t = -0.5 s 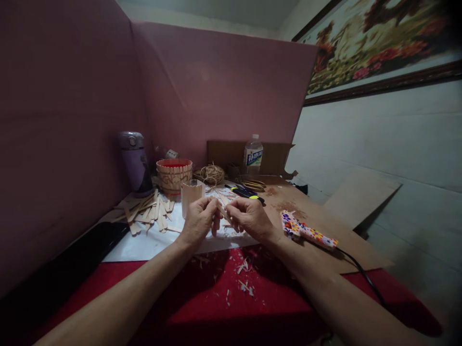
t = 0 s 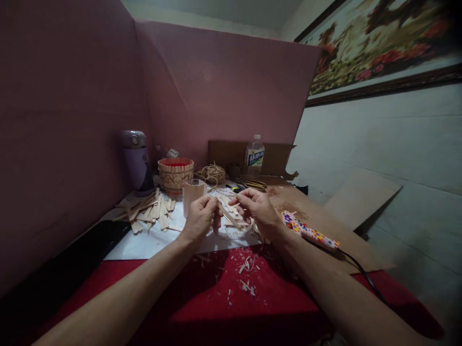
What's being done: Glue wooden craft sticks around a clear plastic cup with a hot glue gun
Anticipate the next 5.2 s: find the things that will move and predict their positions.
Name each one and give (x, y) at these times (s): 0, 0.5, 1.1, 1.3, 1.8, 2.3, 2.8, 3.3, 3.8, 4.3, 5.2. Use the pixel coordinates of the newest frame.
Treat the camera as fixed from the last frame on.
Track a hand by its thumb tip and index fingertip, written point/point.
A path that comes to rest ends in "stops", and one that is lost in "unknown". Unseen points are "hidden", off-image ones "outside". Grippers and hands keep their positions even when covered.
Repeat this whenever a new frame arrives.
wooden craft stick: (226, 213) (226, 215) (226, 214) (225, 211) (220, 204) (223, 209) (222, 208) (224, 199) (226, 209) (224, 213) (218, 205)
left hand: (223, 197)/(221, 211) (223, 198)/(222, 210) (222, 196)/(219, 207) (220, 195)/(218, 207) (232, 204)/(226, 218) (228, 200)/(226, 214) (227, 198)/(223, 211) (234, 204)/(229, 212) (230, 200)/(227, 212) (229, 199)/(223, 209) (227, 196)/(222, 206)
right hand: (236, 195)/(236, 202) (226, 212)/(226, 220) (233, 201)/(235, 208) (226, 212)/(230, 218) (231, 217)/(232, 225) (232, 210)/(233, 215) (237, 197)/(238, 201) (230, 208)/(233, 216) (233, 200)/(239, 206) (230, 208)/(233, 219) (230, 211)/(233, 215)

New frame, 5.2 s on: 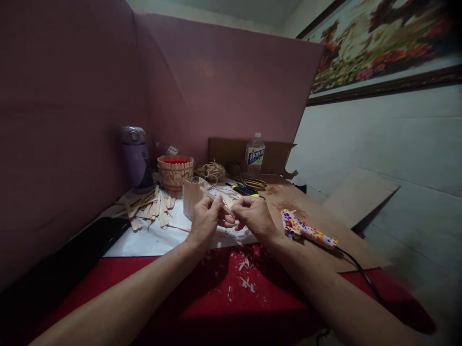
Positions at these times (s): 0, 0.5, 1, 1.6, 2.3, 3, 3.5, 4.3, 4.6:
wooden craft stick: (218, 203) (213, 201) (215, 205) (218, 209) (221, 215) (221, 218) (223, 208) stops
left hand: (227, 193)/(222, 204) (224, 195)/(219, 204) (223, 197)/(219, 207) (220, 200)/(221, 209) (224, 203)/(224, 214) (223, 203)/(222, 214) (232, 198)/(227, 209) (229, 196)/(231, 204) (230, 198)/(229, 205)
right hand: (231, 208)/(234, 213) (233, 209)/(231, 209) (234, 218)/(234, 224) (231, 219)/(233, 226) (232, 219)/(232, 226) (230, 224)/(231, 230) (245, 200)/(240, 202) (231, 212)/(238, 220) (232, 208)/(230, 214)

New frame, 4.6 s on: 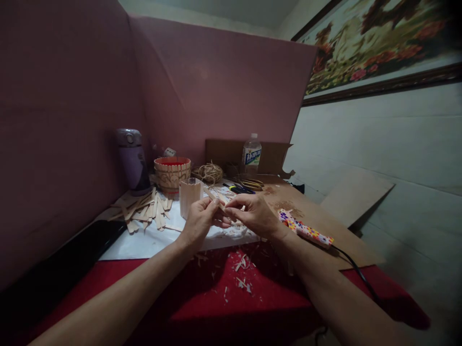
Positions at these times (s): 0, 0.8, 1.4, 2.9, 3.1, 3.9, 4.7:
wooden craft stick: (220, 206) (221, 207) (219, 206) (232, 218) (233, 220) (235, 218) (233, 216)
left hand: (225, 198)/(225, 206) (228, 201)/(224, 211) (227, 204)/(223, 214) (237, 220)/(240, 230) (236, 221)/(239, 228) (234, 209)/(227, 219) (237, 215)/(232, 222)
right hand: (228, 209)/(226, 215) (226, 210)/(228, 220) (226, 215)/(230, 222) (229, 196)/(236, 204) stops

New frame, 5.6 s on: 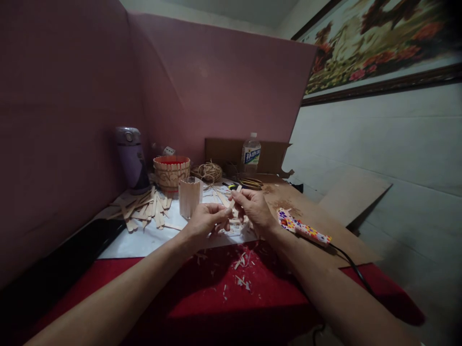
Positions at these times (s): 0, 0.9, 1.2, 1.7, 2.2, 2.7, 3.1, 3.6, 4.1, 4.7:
wooden craft stick: (232, 204) (241, 205) (240, 204) (237, 207) (237, 208) (250, 211) (257, 222) (257, 222) (257, 222) hidden
clear plastic cup with craft sticks attached: (190, 197) (190, 197) (189, 197) (197, 200) (196, 196) (199, 188) (204, 187) (198, 184) (202, 184) (200, 187)
floral hot glue gun: (297, 226) (297, 226) (297, 226) (297, 226) (297, 226) (297, 226) (297, 226) (289, 222) (268, 187) (241, 199)
left hand: (237, 210)/(231, 220) (185, 170)/(167, 157) (198, 197)/(186, 180) (199, 209)/(196, 187) (201, 206)/(198, 186) (208, 193)/(202, 183) (209, 190)/(207, 185) (198, 182)/(206, 185) (200, 188)/(213, 187) (202, 188)/(212, 188)
right hand: (231, 191)/(231, 201) (240, 189)/(244, 185) (239, 189)/(243, 186) (237, 190)/(239, 187) (238, 191)/(238, 189) (245, 191)/(241, 191) (265, 186)/(257, 187) (294, 234)/(285, 221) (272, 207)/(267, 228) (242, 222)/(242, 231)

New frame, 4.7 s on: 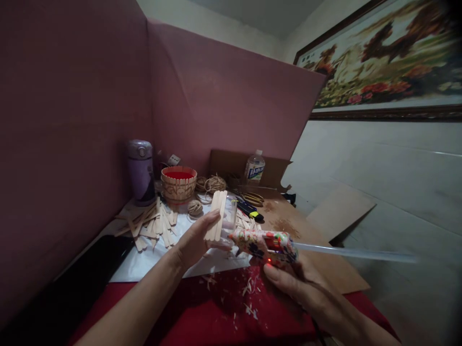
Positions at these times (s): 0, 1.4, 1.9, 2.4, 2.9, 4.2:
clear plastic cup with craft sticks attached: (222, 220) (228, 226) (229, 231) stops
floral hot glue gun: (267, 245) (278, 233) (278, 226) (278, 226) (280, 226) (268, 256)
left hand: (218, 215)/(225, 212) (223, 213)/(232, 218) (223, 217)/(233, 229) (226, 219)/(230, 225) (225, 220)/(235, 231) (224, 216)/(232, 229)
right hand: (266, 265)/(259, 265) (268, 246)/(267, 265) (270, 238)/(275, 259) (270, 239)/(280, 254) (271, 238)/(282, 254) (261, 274)/(260, 288)

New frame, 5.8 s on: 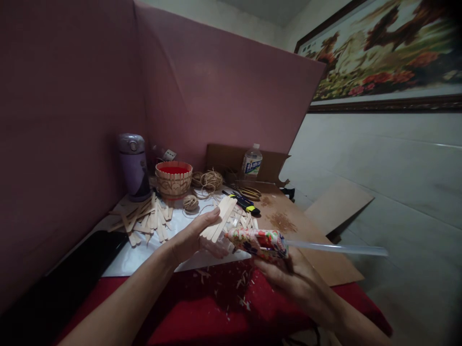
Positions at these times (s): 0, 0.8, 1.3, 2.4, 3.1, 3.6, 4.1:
floral hot glue gun: (261, 244) (263, 243) (262, 244) (266, 240) (267, 237) (268, 235) (268, 232)
right hand: (256, 261)/(247, 261) (257, 259)/(247, 261) (257, 262)/(249, 264) (260, 255)/(250, 255) (262, 253)/(257, 260) (261, 249)/(263, 264) (261, 245)/(274, 262)

